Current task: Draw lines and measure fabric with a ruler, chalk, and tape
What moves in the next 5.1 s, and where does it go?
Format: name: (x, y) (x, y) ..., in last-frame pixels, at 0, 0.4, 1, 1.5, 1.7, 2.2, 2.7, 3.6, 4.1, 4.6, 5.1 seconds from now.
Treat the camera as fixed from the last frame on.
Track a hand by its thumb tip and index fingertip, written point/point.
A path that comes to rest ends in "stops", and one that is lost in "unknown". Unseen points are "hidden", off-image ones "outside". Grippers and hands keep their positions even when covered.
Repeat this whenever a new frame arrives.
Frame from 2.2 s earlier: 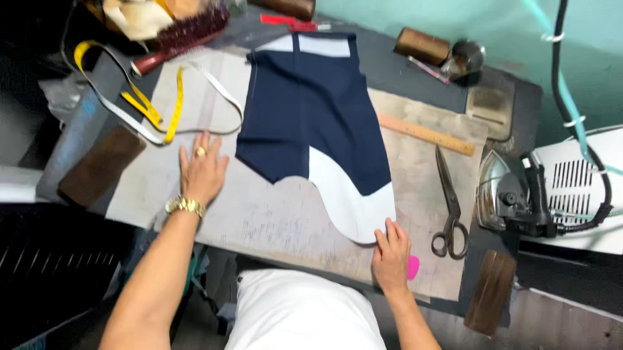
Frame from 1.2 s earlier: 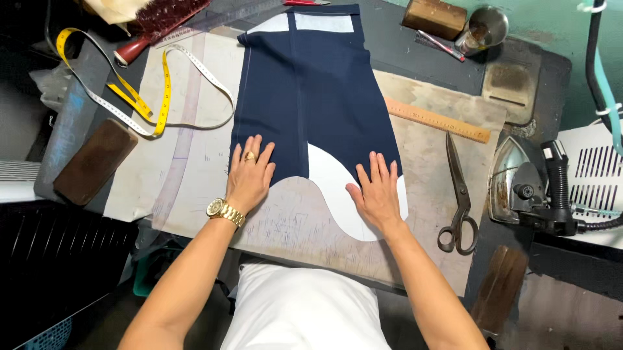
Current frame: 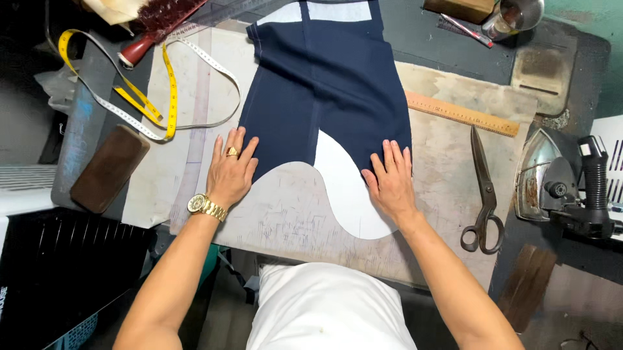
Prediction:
navy fabric piece with white pocket lining: (326, 99) (321, 101) (319, 110) stops
pink tailor's chalk: (432, 263) (432, 263) (432, 263) (432, 263) (425, 261) (436, 261) (419, 244) (321, 241) (224, 219) (264, 246) (220, 263)
clear curved ruler: (199, 122) (199, 122) (199, 122) (199, 122) (193, 135) (197, 140) (168, 185) outside (196, 153) (228, 144) (225, 142)
yellow and white measuring tape: (151, 92) (151, 92) (151, 92) (151, 92) (151, 92) (151, 92) (143, 104) (111, 92) stops
left hand: (256, 158)/(257, 137) (233, 181)/(234, 159) (218, 190)/(220, 170) (211, 184)/(213, 169) (195, 185)/(192, 174) (190, 173)/(192, 174) (174, 218)/(166, 219) outside (183, 149)/(189, 136) (224, 135)/(219, 120) (230, 150)/(236, 125)
right hand: (362, 171)/(372, 154) (361, 208)/(370, 196) (356, 234)/(367, 228) (359, 237)/(369, 232) (413, 254)/(423, 251) (421, 260)/(438, 265) (416, 240)/(411, 238) (316, 243)/(311, 236) (216, 224)/(221, 220) (256, 241)/(256, 239) (212, 262)/(210, 262)

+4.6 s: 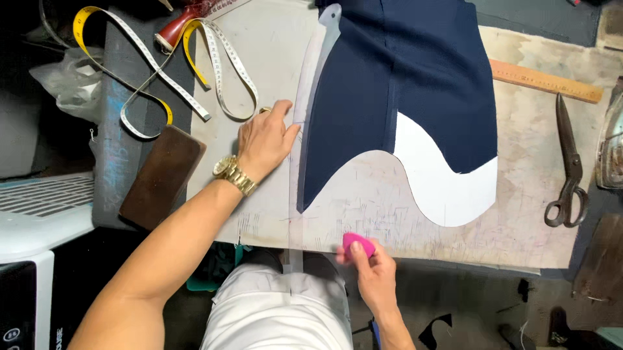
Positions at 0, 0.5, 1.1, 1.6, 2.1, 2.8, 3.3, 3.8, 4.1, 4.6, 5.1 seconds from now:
pink tailor's chalk: (357, 246) (304, 267) (306, 265) (300, 253) (301, 251) (299, 250) (299, 250) (298, 249) (298, 249) (299, 248) (325, 221)
left hand: (296, 126)/(288, 108) (304, 143)/(309, 113) (306, 145)/(310, 113) (306, 145)/(310, 113) (304, 142)/(309, 113) (304, 143)/(309, 113) (305, 143)/(309, 113) (304, 142)/(309, 113) (303, 141)/(308, 114) (304, 142)/(309, 113) (307, 177)/(307, 112)
right hand: (354, 244)/(346, 239) (299, 269)/(292, 269) (303, 268)/(296, 266) (297, 259)/(300, 257) (298, 256)/(299, 253) (297, 256)/(299, 254) (298, 256)/(300, 254) (297, 255)/(300, 255) (297, 255)/(300, 256) (297, 254)/(301, 255) (326, 222)/(319, 218)

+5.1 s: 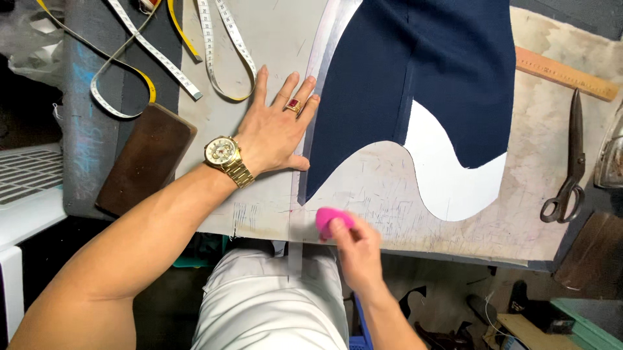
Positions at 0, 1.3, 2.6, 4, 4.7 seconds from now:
pink tailor's chalk: (333, 221) (327, 121) (303, 222) (324, 142) (327, 209)
left hand: (311, 168)/(316, 95) (308, 168)/(317, 96) (312, 170)/(315, 96) (302, 194)/(305, 148) (302, 195)/(305, 150)
right hand: (333, 221)/(323, 214) (328, 122)/(329, 115) (304, 225)/(309, 222) (323, 142)/(334, 129) (325, 210)/(332, 197)

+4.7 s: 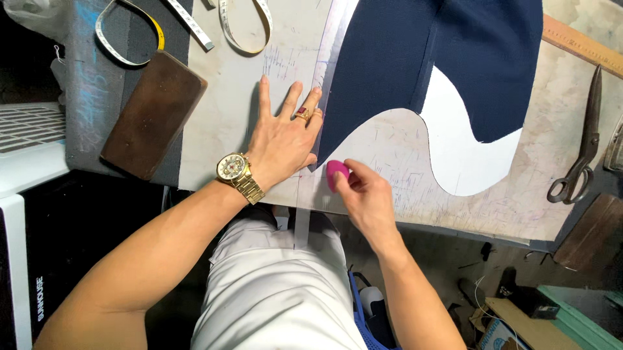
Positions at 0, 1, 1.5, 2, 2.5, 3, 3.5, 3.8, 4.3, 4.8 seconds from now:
navy fabric piece with white pocket lining: (434, 56) (434, 56) (434, 56) (454, 35) (396, 161) (416, 105) (434, 45) (428, 54) (424, 52) (421, 54)
pink tailor's chalk: (337, 174) (417, 192) (502, 195) (512, 193) stops
clear curved ruler: (317, 102) (253, 84) (241, 81) (237, 81) (237, 81) (237, 81) (237, 81) (237, 81) (247, 80) (244, 91)
left hand: (312, 159)/(318, 112) (277, 126)/(280, 108) (276, 104)/(285, 96) (358, 53)/(345, 56) (308, 170)/(299, 155) (404, 46)/(409, 5) (353, 71)/(344, 58) (318, 149)/(315, 127) (275, 122)/(264, 125) (257, 133)/(231, 122)
right hand: (336, 175)/(342, 163) (418, 193)/(425, 184) (507, 198)/(511, 196) (486, 137)/(515, 133) (457, 210)/(476, 197) (439, 92)/(462, 70) (402, 138)/(408, 124) (388, 169)/(387, 157) (331, 166)/(351, 140) (341, 200)/(346, 188)

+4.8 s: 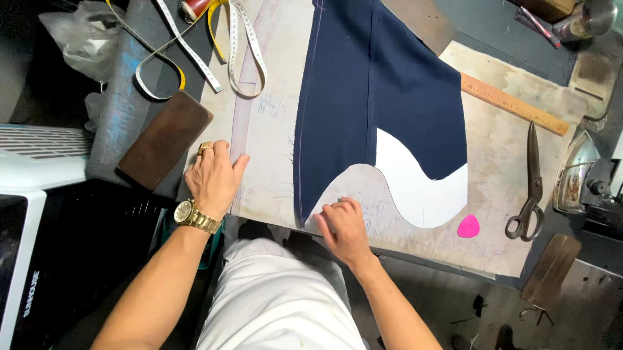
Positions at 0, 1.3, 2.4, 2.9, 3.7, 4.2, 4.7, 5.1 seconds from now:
pink tailor's chalk: (468, 227) (463, 237) (328, 111) (326, 108) (315, 103) (307, 133) (424, 189) (481, 234)
clear curved ruler: (240, 126) (296, 128) (298, 98) (298, 96) (293, 91) (291, 89) (267, 86) (262, 94)
yellow and white measuring tape: (193, 49) (200, 47) (203, 51) (203, 51) (203, 51) (203, 51) (203, 55) (191, 31)
left hand: (246, 157)/(226, 147) (295, 162)/(282, 150) (298, 134)/(301, 103) (297, 133)/(301, 103) (297, 133)/(300, 102) (296, 133)/(300, 102) (272, 125)/(279, 101) (265, 126)/(276, 115)
right hand: (314, 219)/(319, 209) (460, 229)/(468, 232) (327, 113)/(333, 106) (325, 110)/(336, 100) (314, 104)/(324, 94) (304, 134)/(311, 127) (426, 194)/(434, 190) (487, 239)/(503, 246)

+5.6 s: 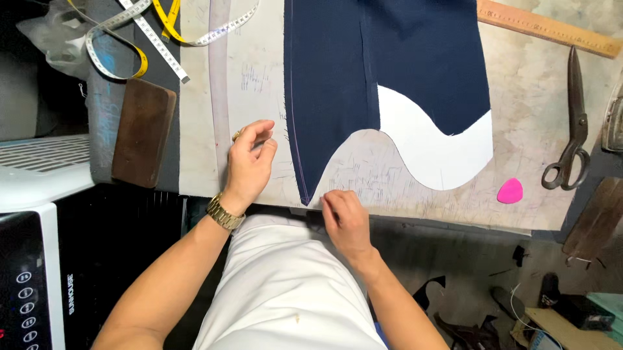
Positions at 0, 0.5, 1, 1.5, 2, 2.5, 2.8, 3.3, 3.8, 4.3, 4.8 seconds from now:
navy fabric piece with white pocket lining: (382, 68) (382, 68) (385, 61) (414, 51) (406, 54) (416, 60) (424, 59) (431, 61) (456, 65) (462, 64) (463, 64)
pink tailor's chalk: (510, 192) (510, 192) (510, 192) (510, 192) (510, 192) (510, 192) (510, 192) (536, 192) (577, 195) stops
left hand: (271, 143)/(272, 125) (264, 159)/(269, 151) (284, 173)/(317, 158) (431, 90)/(428, 85) (488, 106)/(478, 85) (488, 93)/(481, 83) (490, 94)/(497, 77) (465, 127)/(493, 122) stops
right hand: (323, 201)/(322, 197) (425, 184)/(424, 183) (311, 187)/(309, 184) (446, 181)/(450, 180) (479, 169)/(483, 169) (488, 167)/(492, 169) (486, 166)/(491, 171) (517, 175)/(523, 179) (509, 172)/(510, 172) (507, 173)/(511, 173) (571, 193)/(575, 193)

